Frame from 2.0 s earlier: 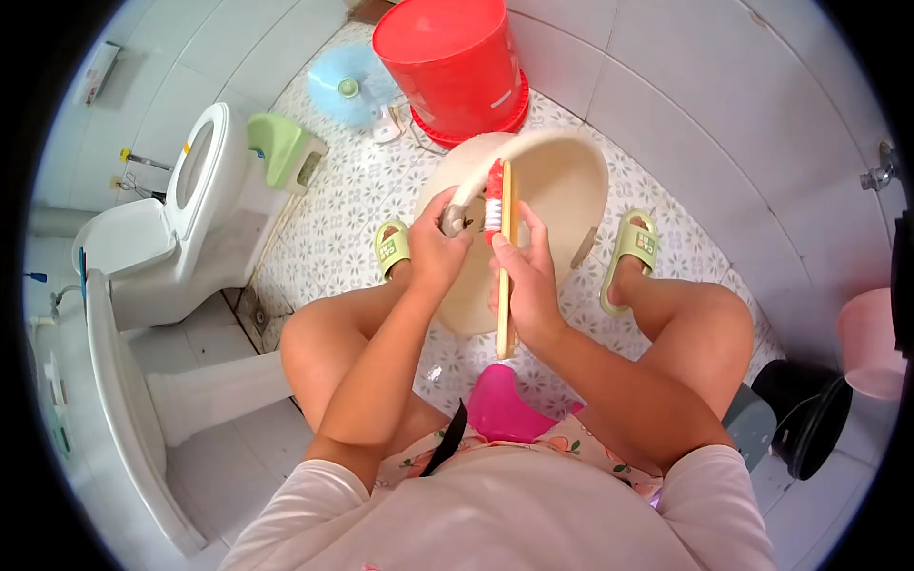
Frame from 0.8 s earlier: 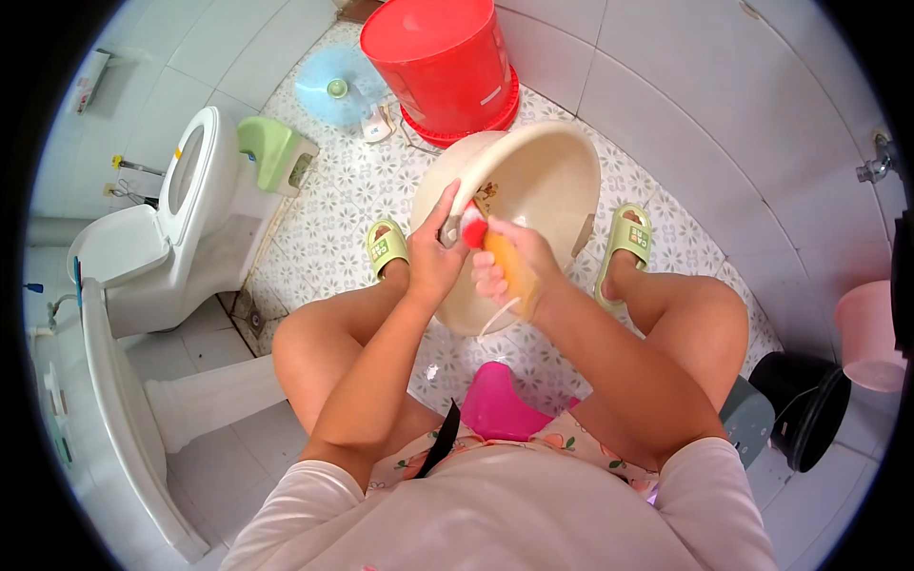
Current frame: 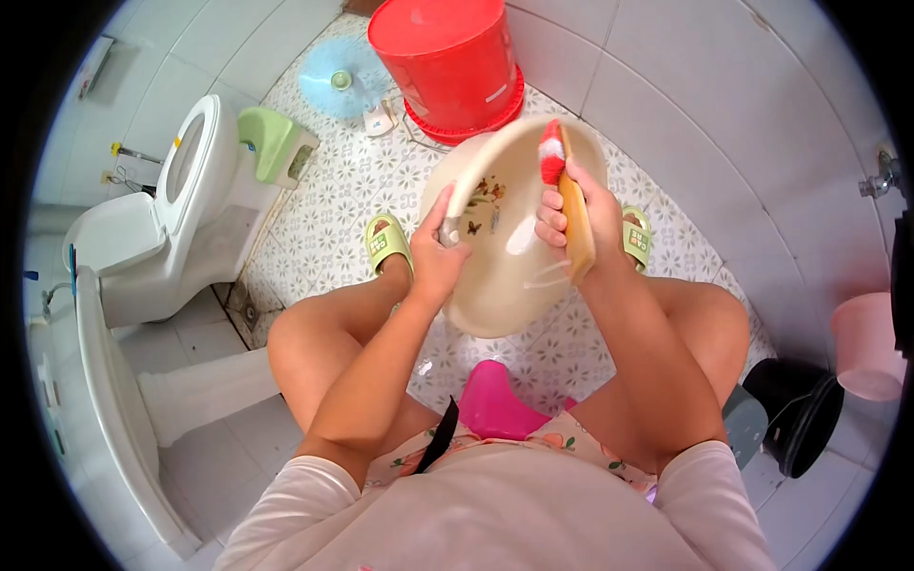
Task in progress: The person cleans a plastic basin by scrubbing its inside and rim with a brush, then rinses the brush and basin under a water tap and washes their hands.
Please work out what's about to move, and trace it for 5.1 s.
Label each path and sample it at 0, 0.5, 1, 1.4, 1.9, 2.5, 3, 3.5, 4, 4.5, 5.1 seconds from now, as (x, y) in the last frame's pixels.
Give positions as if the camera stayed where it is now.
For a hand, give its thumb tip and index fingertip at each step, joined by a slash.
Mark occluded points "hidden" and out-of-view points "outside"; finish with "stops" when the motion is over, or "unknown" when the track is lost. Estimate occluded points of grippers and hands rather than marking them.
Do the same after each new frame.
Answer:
beige plastic basin with flower print: (511, 224) (528, 253) (507, 239) (502, 241) (507, 244) (510, 245) (508, 245) (493, 239) (491, 229) (476, 219) (487, 233)
yellow scrub brush with red and white bristles: (568, 197) (502, 254) (480, 210) (478, 206) (457, 233) (466, 219) (467, 220) (481, 195) (474, 209) (549, 209) (534, 240)
left hand: (465, 244)/(454, 185) (443, 273)/(427, 243) (441, 226)/(432, 212) (435, 227)/(432, 217) (439, 227)/(439, 221) (441, 224)/(441, 220) (440, 223)/(440, 214) (438, 215)/(438, 197) (443, 208)/(442, 183) (452, 220)/(450, 193) (467, 230)/(456, 215)
right hand: (570, 165)/(551, 164) (496, 258)/(499, 214) (469, 217)/(466, 187) (468, 217)/(462, 189) (451, 238)/(443, 210) (461, 234)/(447, 195) (463, 227)/(449, 195) (470, 201)/(464, 159) (473, 221)/(455, 169) (533, 213)/(529, 148) (518, 237)/(502, 174)

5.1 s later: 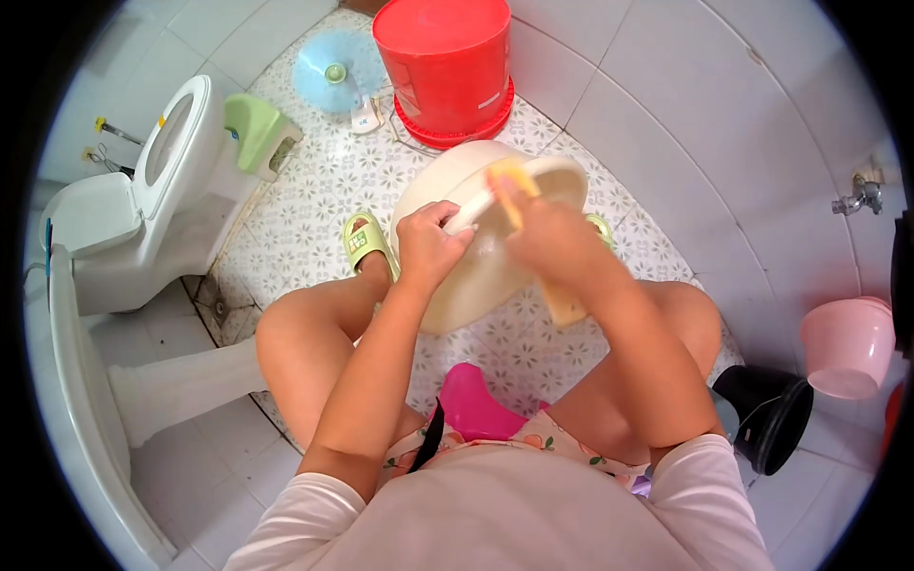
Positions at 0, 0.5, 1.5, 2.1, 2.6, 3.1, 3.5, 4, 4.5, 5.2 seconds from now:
beige plastic basin with flower print: (486, 233) (487, 234) (497, 239) (488, 244) (487, 246) (483, 245) (488, 228) (505, 243) stops
yellow scrub brush with red and white bristles: (537, 240) (522, 253) (538, 242) (553, 229) (516, 255) (548, 222) (515, 233) (472, 263) (441, 253) (435, 245)
left hand: (466, 228)/(456, 213) (460, 234)/(452, 224) (467, 231)/(466, 199) (454, 240)/(456, 205) (448, 242)/(451, 207) (443, 239)/(451, 197) (424, 244)/(410, 212) (430, 275)/(420, 265) (420, 262)/(414, 225) (416, 267)/(412, 224)
right hand: (522, 236)/(509, 175) (510, 258)/(506, 194) (530, 247)/(520, 189) (537, 227)/(534, 169) (511, 259)/(491, 195) (537, 218)/(537, 162) (500, 229)/(512, 188) (459, 257)/(466, 240) (436, 246)/(445, 225) (425, 248)/(434, 218)

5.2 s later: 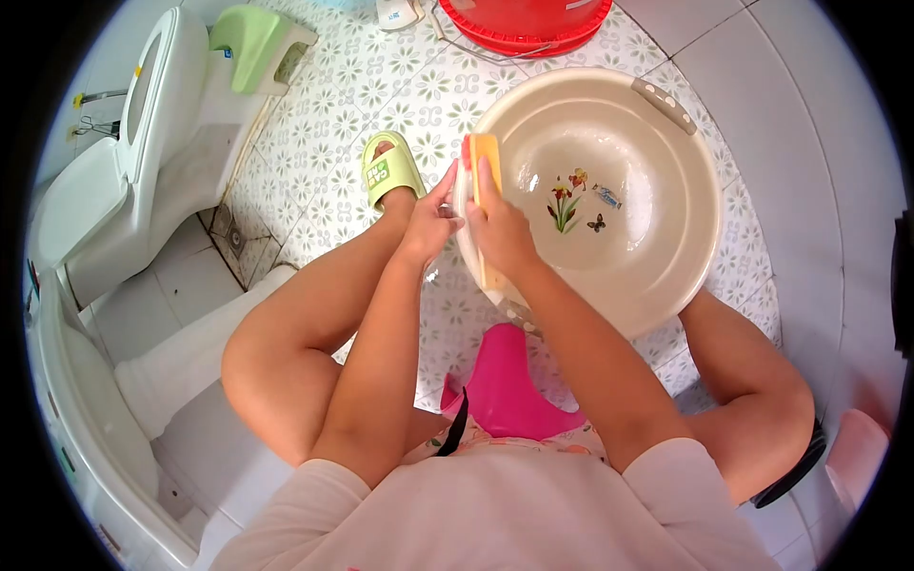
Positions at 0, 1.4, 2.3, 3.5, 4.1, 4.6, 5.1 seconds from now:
beige plastic basin with flower print: (587, 203) (590, 201) (575, 203) (577, 225) (582, 230) (579, 230) (571, 219)
yellow scrub brush with red and white bristles: (486, 208) (481, 240) (495, 201) (487, 252) (522, 230) (516, 213) (483, 228)
left hand: (457, 229)/(455, 166) (460, 229)/(453, 170) (467, 209)/(462, 170) (475, 205)/(468, 149) (483, 206)/(478, 147) (478, 207)/(468, 157) (447, 203)/(444, 158)
right hand: (471, 212)/(488, 166) (464, 232)/(480, 183) (472, 200)/(485, 154) (477, 223)/(483, 163) (506, 236)/(505, 164) (502, 216)/(508, 156) (476, 220)/(493, 194)

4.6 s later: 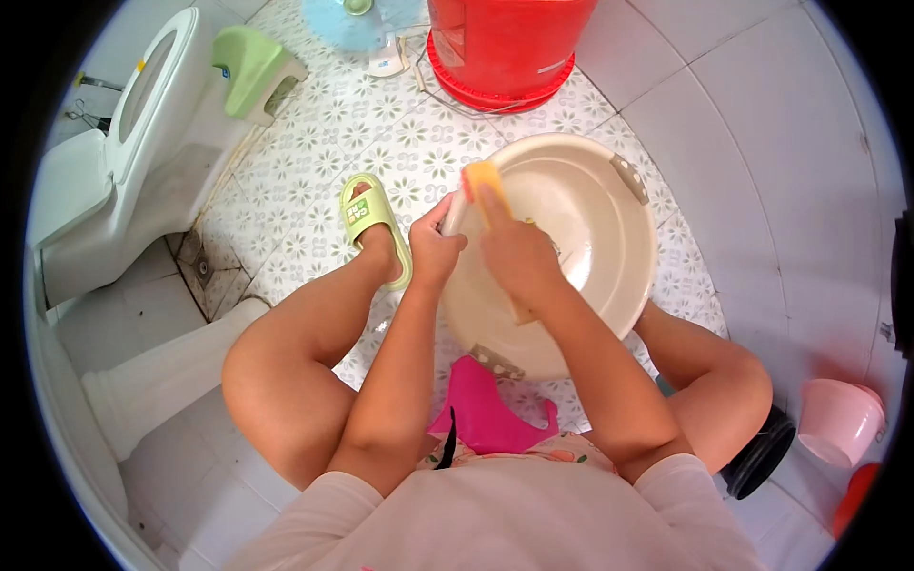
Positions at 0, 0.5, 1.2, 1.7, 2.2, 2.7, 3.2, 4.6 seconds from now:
beige plastic basin with flower print: (548, 256) (537, 251) (542, 247) (546, 250) (546, 254) (549, 256) (559, 251) (570, 256)
yellow scrub brush with red and white bristles: (501, 240) (467, 257) (473, 226) (485, 224) (490, 231) (506, 214) (517, 220) (596, 321)
left hand: (464, 238)/(456, 195) (430, 237)/(429, 197) (438, 233)/(442, 192) (439, 236)/(444, 195) (441, 239)/(442, 202) (449, 212)/(453, 211) (473, 208)/(472, 185) (510, 254)/(518, 220)
right hand: (491, 241)/(495, 194) (463, 249)/(474, 228) (468, 220)/(483, 206) (471, 227)/(487, 195) (474, 231)/(473, 200) (493, 214)/(496, 182) (511, 217)/(509, 181) (579, 317)/(589, 256)

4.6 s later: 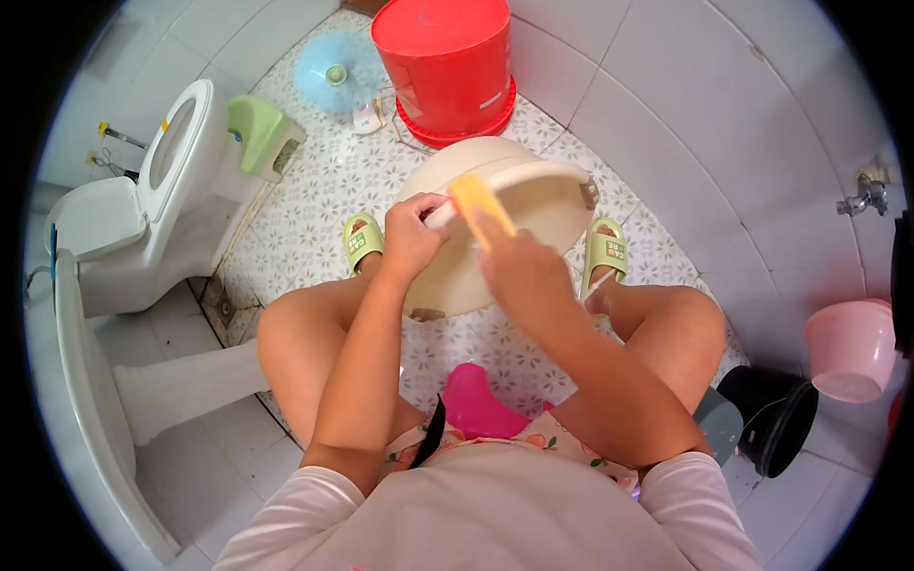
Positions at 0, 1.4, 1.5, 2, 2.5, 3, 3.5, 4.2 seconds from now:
beige plastic basin with flower print: (493, 226) (487, 243) (485, 244) (480, 242) (477, 243) stops
yellow scrub brush with red and white bristles: (504, 257) (504, 260) (536, 240) (479, 263) (495, 243) (516, 244) (534, 254) (542, 246)
left hand: (445, 230)/(448, 206) (445, 224)/(448, 196) (442, 225)/(445, 196) (439, 220)/(438, 190) (436, 220)/(433, 189) (439, 227)/(439, 200) (460, 227)/(460, 205) (461, 228)/(462, 203)
right hand: (490, 256)/(485, 209) (486, 254)/(494, 214) (518, 223)/(533, 186) (475, 253)/(488, 207) (473, 241)/(490, 198) (497, 233)/(511, 193) (525, 229)/(526, 196) (527, 232)/(533, 192)

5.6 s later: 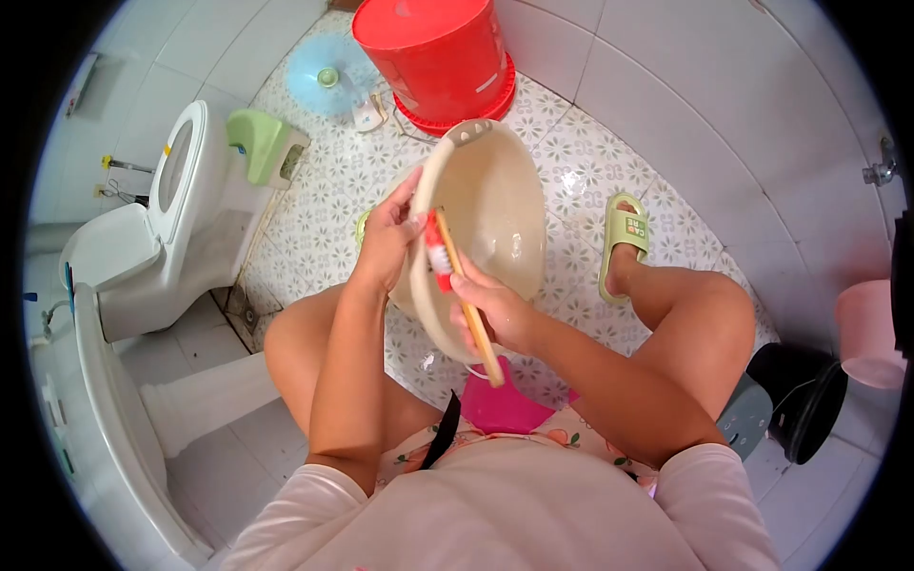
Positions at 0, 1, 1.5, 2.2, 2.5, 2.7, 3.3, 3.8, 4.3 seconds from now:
beige plastic basin with flower print: (473, 238) (635, 227) (657, 251) (661, 252) (695, 259) stops
yellow scrub brush with red and white bristles: (461, 291) (719, 295) (707, 331) (755, 268) (774, 235) (798, 217) (821, 208) (814, 216) (813, 223)
left hand: (433, 220)/(427, 173) (549, 230)/(542, 219) (580, 257)/(579, 240) (587, 222)/(583, 204) (746, 187)/(743, 186) (864, 201)/(854, 200) unknown
right hand: (454, 273)/(445, 246) (722, 288)/(719, 274) (714, 313)/(707, 311) (763, 244)/(750, 242) (780, 205)/(769, 200) (799, 191)/(793, 178) (814, 188)/(813, 175) (811, 184)/(812, 177) (832, 164)/(828, 170)

